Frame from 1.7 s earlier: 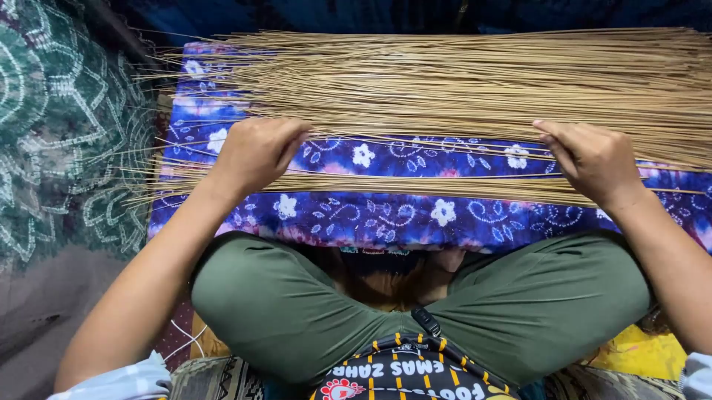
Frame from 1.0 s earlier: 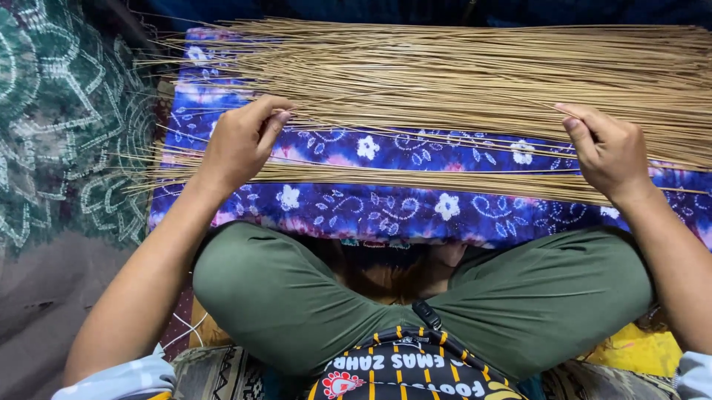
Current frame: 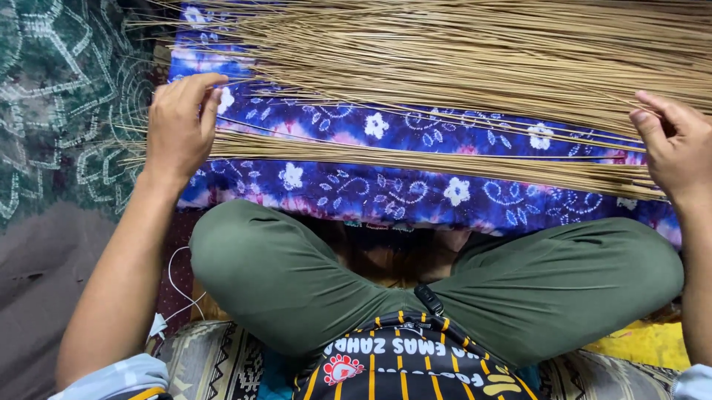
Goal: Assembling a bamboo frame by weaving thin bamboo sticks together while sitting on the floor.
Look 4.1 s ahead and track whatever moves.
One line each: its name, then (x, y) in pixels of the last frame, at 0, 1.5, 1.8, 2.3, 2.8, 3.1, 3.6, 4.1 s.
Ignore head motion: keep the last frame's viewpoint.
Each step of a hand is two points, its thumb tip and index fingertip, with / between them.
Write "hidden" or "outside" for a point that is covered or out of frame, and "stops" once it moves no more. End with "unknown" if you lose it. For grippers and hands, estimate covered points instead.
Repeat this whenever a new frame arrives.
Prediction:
thin bamboo stick: (428, 71) (441, 64) (446, 53) (443, 82) (438, 97) (436, 41) (437, 53) (435, 80)
left hand: (219, 91)/(224, 82) (181, 100)/(199, 87) (187, 97)/(202, 90) (183, 96)/(199, 86) (169, 94)/(189, 86) (180, 88)/(196, 77) stops
right hand: (639, 108)/(640, 94) (681, 138)/(681, 128) (682, 129)/(675, 126) (678, 134)/(674, 131) (674, 138)/(675, 135) (663, 127)/(659, 130) (664, 137)/(664, 134) (677, 134)/(677, 127)

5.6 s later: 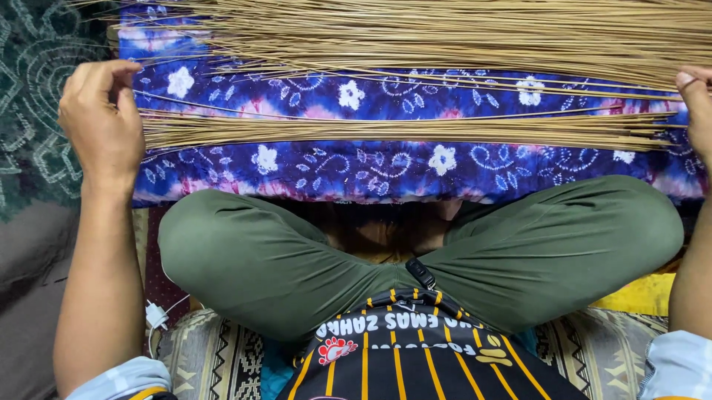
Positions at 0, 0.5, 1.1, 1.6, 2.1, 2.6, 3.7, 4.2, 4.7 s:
thin bamboo stick: (406, 44) (413, 124) (414, 130) hidden hidden hidden hidden hidden hidden
thin bamboo stick: hidden hidden hidden hidden hidden hidden outside outside (401, 77)
left hand: (115, 86)/(137, 70) (177, 128)/(192, 108) (329, 118)/(331, 98) (348, 146)/(359, 114) (356, 128)/(354, 114) (332, 32)/(342, 17) outside outside (330, 89)/(335, 83)
right hand: (684, 72)/(679, 66) (636, 117)/(635, 102) (493, 114)/(491, 90) (442, 147)/(437, 118) (434, 133)/(436, 116) (488, 37)/(486, 29) outside outside/(553, 8) (397, 93)/(382, 87)

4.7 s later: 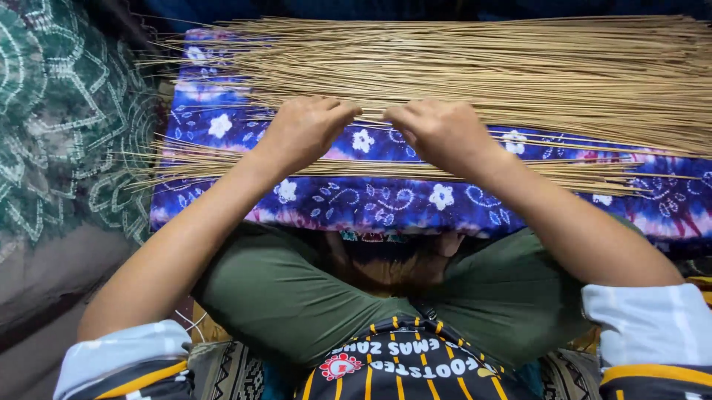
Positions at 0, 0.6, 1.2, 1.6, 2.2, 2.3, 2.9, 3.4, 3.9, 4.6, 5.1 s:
thin bamboo stick: (406, 113) (395, 124) (405, 125) (415, 133) (405, 136) (403, 133) (396, 137) (401, 146) (413, 149) (418, 141) (412, 138)
left hand: (349, 121)/(354, 116) (316, 134)/(321, 119) (305, 120)/(314, 111) (307, 131)/(308, 128) (307, 131)/(311, 135) (302, 126)/(308, 132) (320, 138)/(312, 137) (324, 142)/(319, 141) (318, 146)/(320, 146) (302, 138)/(309, 143) (298, 141)/(306, 142)
right hand: (403, 126)/(391, 121) (337, 131)/(333, 129) (335, 128)/(335, 127) (335, 130)/(339, 130) (333, 132)/(344, 139) (331, 127)/(343, 135) (330, 132)/(348, 144) (332, 135)/(337, 148) (333, 141)/(338, 153) (342, 135)/(346, 147) (344, 138)/(349, 149)

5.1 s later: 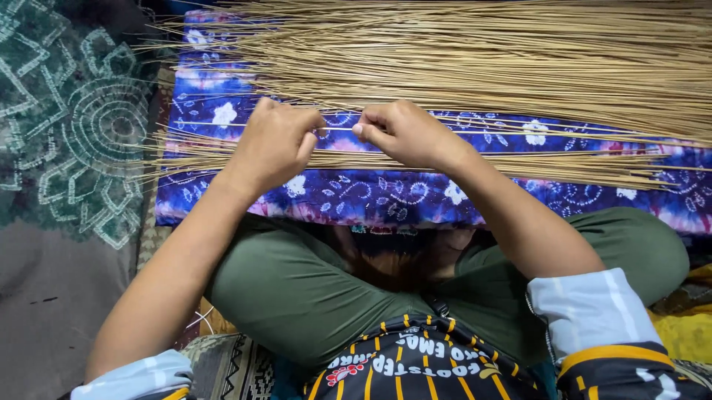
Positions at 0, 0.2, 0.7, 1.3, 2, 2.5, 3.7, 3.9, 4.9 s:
thin bamboo stick: (434, 131) (434, 136) (431, 134) (420, 140) (427, 134) (426, 133) (414, 128) (408, 128) (398, 114)
left hand: (311, 134)/(319, 135) (321, 136)/(329, 139) (318, 133)/(332, 139) (340, 136)/(349, 138) (365, 135)/(367, 134) (374, 141)/(373, 138) (372, 134)/(370, 138) (379, 138)/(381, 130) (363, 115)/(345, 129)
right hand: (361, 132)/(365, 143) (358, 133)/(361, 144) (362, 131)/(368, 146) (394, 138)/(408, 152) (407, 133)/(432, 144) (426, 136)/(446, 144) (474, 134)/(480, 134) (484, 126)/(491, 129) (537, 86)/(556, 114)

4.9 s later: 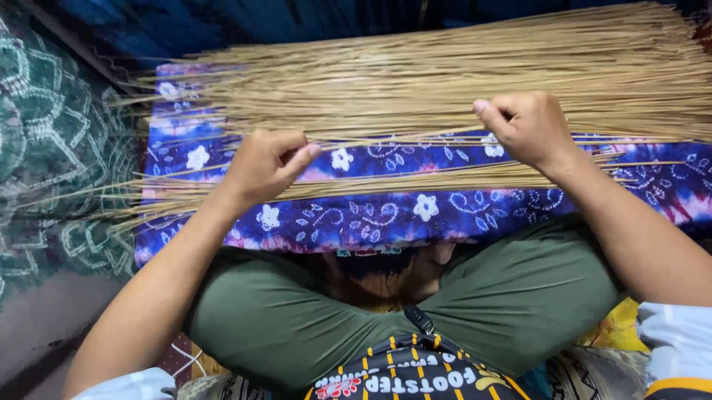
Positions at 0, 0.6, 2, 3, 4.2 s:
thin bamboo stick: (350, 144) (347, 138) (329, 127) (318, 134) (302, 138)
left hand: (315, 149)/(301, 163) (303, 144)/(275, 166) (283, 136)/(275, 134) (282, 136)/(273, 145) (296, 142)/(285, 151)
right hand: (476, 106)/(499, 129) (494, 99)/(533, 131) (512, 115)/(526, 115) (593, 78)/(622, 115) (521, 100)/(536, 131)

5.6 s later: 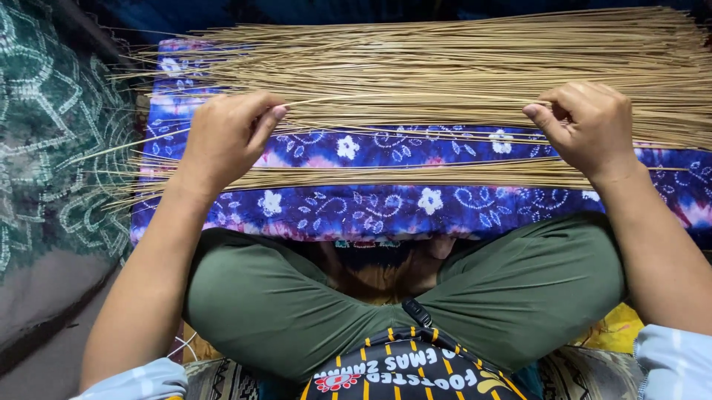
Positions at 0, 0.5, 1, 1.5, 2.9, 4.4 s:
thin bamboo stick: (356, 97) (394, 65) (416, 102) (417, 110) (415, 118) (409, 117)
left hand: (282, 111)/(284, 108) (267, 96)/(262, 104) (307, 123)/(311, 115) (313, 132)/(312, 127) (293, 122)/(286, 117) (264, 112)/(252, 122)
right hand: (526, 104)/(543, 110) (540, 91)/(543, 94) (507, 101)/(507, 97) (444, 110)/(439, 102) (326, 113)/(328, 111) (323, 105)/(317, 102)

